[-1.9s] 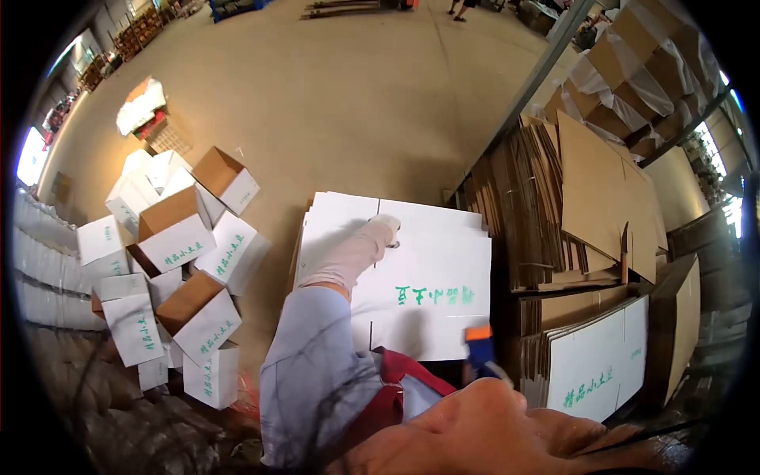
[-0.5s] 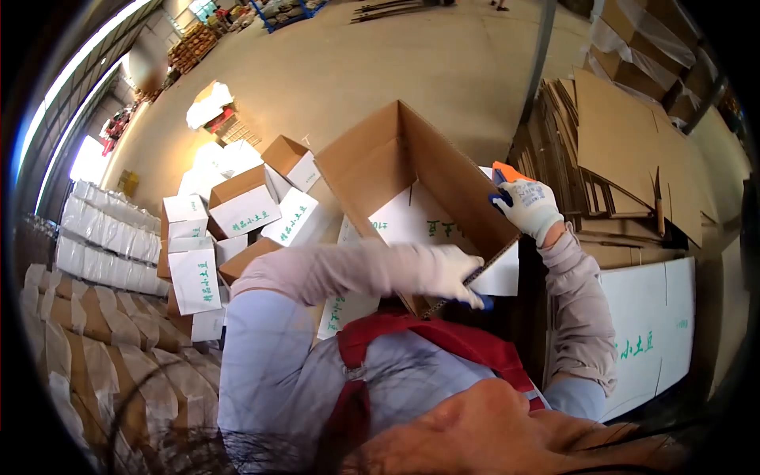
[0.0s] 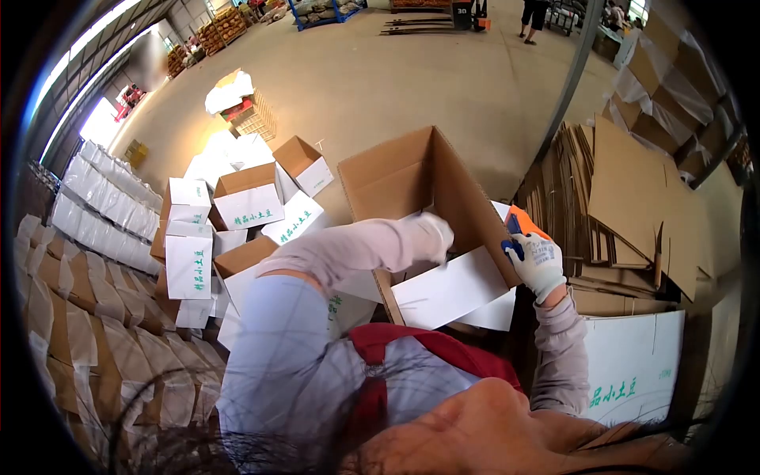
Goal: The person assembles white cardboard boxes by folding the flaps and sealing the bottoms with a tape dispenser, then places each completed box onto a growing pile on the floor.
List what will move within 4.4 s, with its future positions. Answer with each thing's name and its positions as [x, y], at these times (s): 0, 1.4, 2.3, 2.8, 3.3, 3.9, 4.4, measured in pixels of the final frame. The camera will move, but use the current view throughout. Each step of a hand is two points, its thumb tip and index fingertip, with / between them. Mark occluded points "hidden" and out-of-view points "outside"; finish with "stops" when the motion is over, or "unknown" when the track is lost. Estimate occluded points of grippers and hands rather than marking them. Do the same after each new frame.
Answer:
blue and orange tape dispenser: [522, 228] [431, 226] [420, 202] [500, 374] [486, 339] [274, 247] [441, 300]
white cardboard box with green lettering: [427, 232] [427, 233] [426, 236] [441, 259] [434, 252] [174, 173] [130, 243]
white cardboard box with green lettering: hidden hidden hidden hidden hidden [349, 213] [427, 247]
left hand: [439, 259]/[435, 237] [419, 146]/[413, 151] [389, 186]/[383, 181] [438, 168]/[425, 168] [435, 167]/[420, 176] [105, 158]/[86, 165] [436, 210]/[436, 189]
right hand: [507, 245]/[514, 242] [442, 258]/[437, 246] [434, 220]/[427, 208] [507, 400]/[506, 386] [476, 332]/[475, 324] [308, 251]/[291, 242] [452, 314]/[448, 303]

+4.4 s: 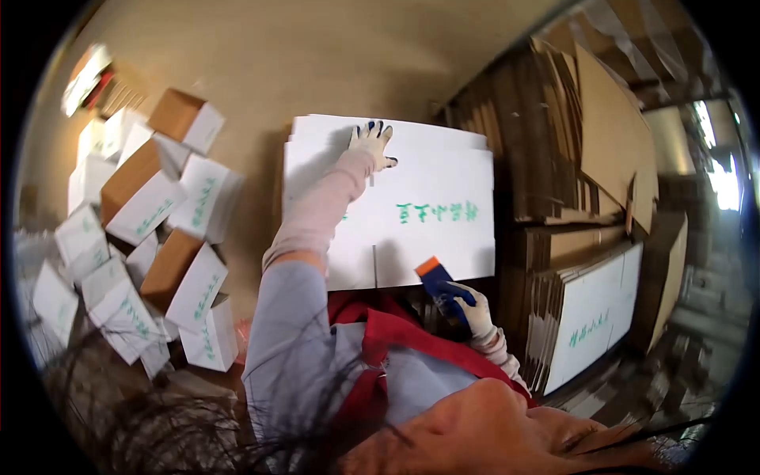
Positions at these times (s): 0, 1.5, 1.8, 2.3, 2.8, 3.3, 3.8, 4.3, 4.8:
blue and orange tape dispenser: [439, 285] [515, 248] [533, 222] [456, 147] [552, 212] [549, 207] [527, 214] [488, 228] [435, 230]
white cardboard box with green lettering: [392, 208] [435, 272] [441, 269] [456, 259] [474, 281] [447, 252] [430, 266] [422, 242] [426, 237]
left hand: [395, 159]/[387, 129] [429, 271]/[433, 268] [430, 276]/[433, 270] [471, 290]/[471, 269] [478, 324]/[467, 284] [432, 292]/[402, 276] [400, 243]/[380, 220] [398, 117]/[374, 115] [406, 176]/[399, 188]
right hand: [457, 301]/[448, 288] [528, 257]/[517, 236] [548, 234]/[535, 213] [448, 177]/[453, 158] [528, 239]/[532, 226] [524, 236]/[527, 227] [495, 261]/[497, 242] [486, 263]/[481, 246] [460, 272]/[447, 253]

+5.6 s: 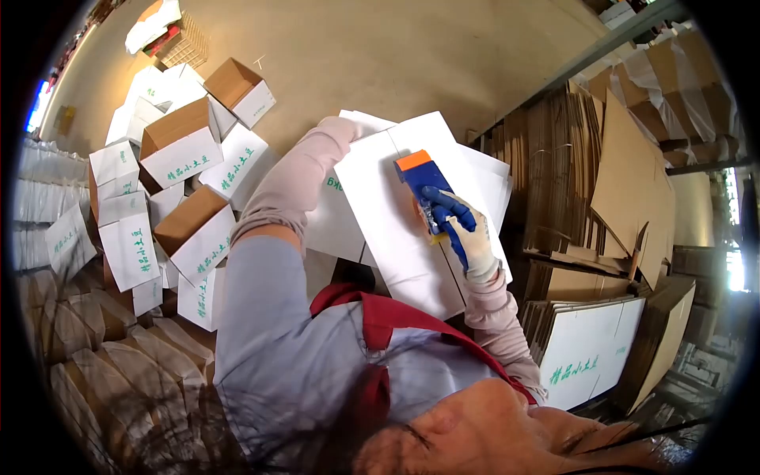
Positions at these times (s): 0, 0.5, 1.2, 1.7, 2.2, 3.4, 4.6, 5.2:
blue and orange tape dispenser: [425, 190] [489, 350] [430, 253] [414, 257] [465, 326] [480, 186] [523, 223] [513, 229]
white cardboard box with green lettering: [418, 216] [427, 230] [295, 201] [87, 251] stops
white cardboard box with green lettering: hidden hidden [416, 194] [416, 194] [430, 190] [405, 277] [439, 282] [418, 274]
left hand: [377, 129]/[368, 124] [427, 131]/[408, 119] [213, 121]/[201, 119] [347, 127]/[333, 112] [459, 155]/[442, 141] [431, 254]/[435, 255] [414, 308]/[417, 287] [392, 242]/[389, 220]
right hand: [445, 219]/[433, 198] [500, 383]/[494, 368] [414, 243]/[415, 240] [432, 262]/[421, 252] [473, 331]/[468, 326] [480, 195]/[489, 179] [502, 244]/[510, 228] [477, 260]/[488, 241]

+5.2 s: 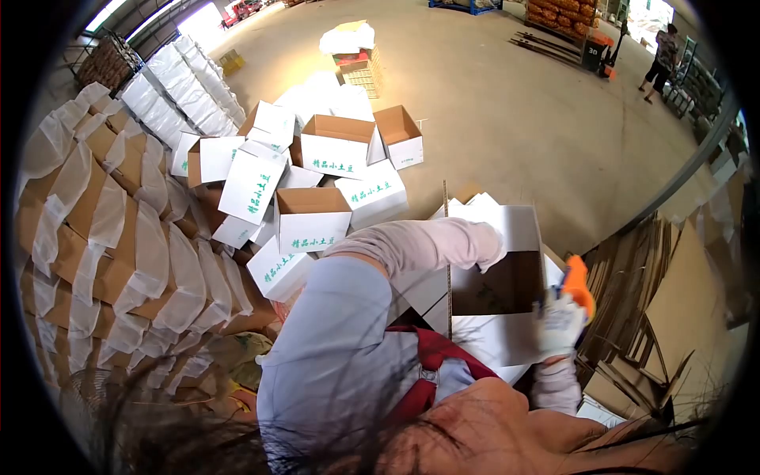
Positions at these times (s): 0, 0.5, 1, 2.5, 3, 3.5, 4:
blue and orange tape dispenser: [575, 289] [553, 288] [513, 277] [502, 408] [511, 363] [484, 324] [468, 397]
white cardboard box with green lettering: [495, 279] [506, 274] [507, 273] [502, 300] [478, 259] [326, 154] [326, 154]
white cardboard box with green lettering: hidden hidden hidden hidden hidden [475, 252] [483, 288]
left hand: [480, 272]/[484, 258] [531, 210]/[521, 199] [519, 215]/[511, 230] [533, 213]/[519, 206] [480, 178]/[462, 181] [446, 195]/[443, 181] [508, 270]/[519, 262]
right hand: [539, 307]/[553, 294] [541, 315]/[544, 298] [514, 311]/[512, 305] [500, 430]/[504, 423] [515, 339]/[520, 339] [492, 339]/[488, 329] [453, 412]/[458, 404]

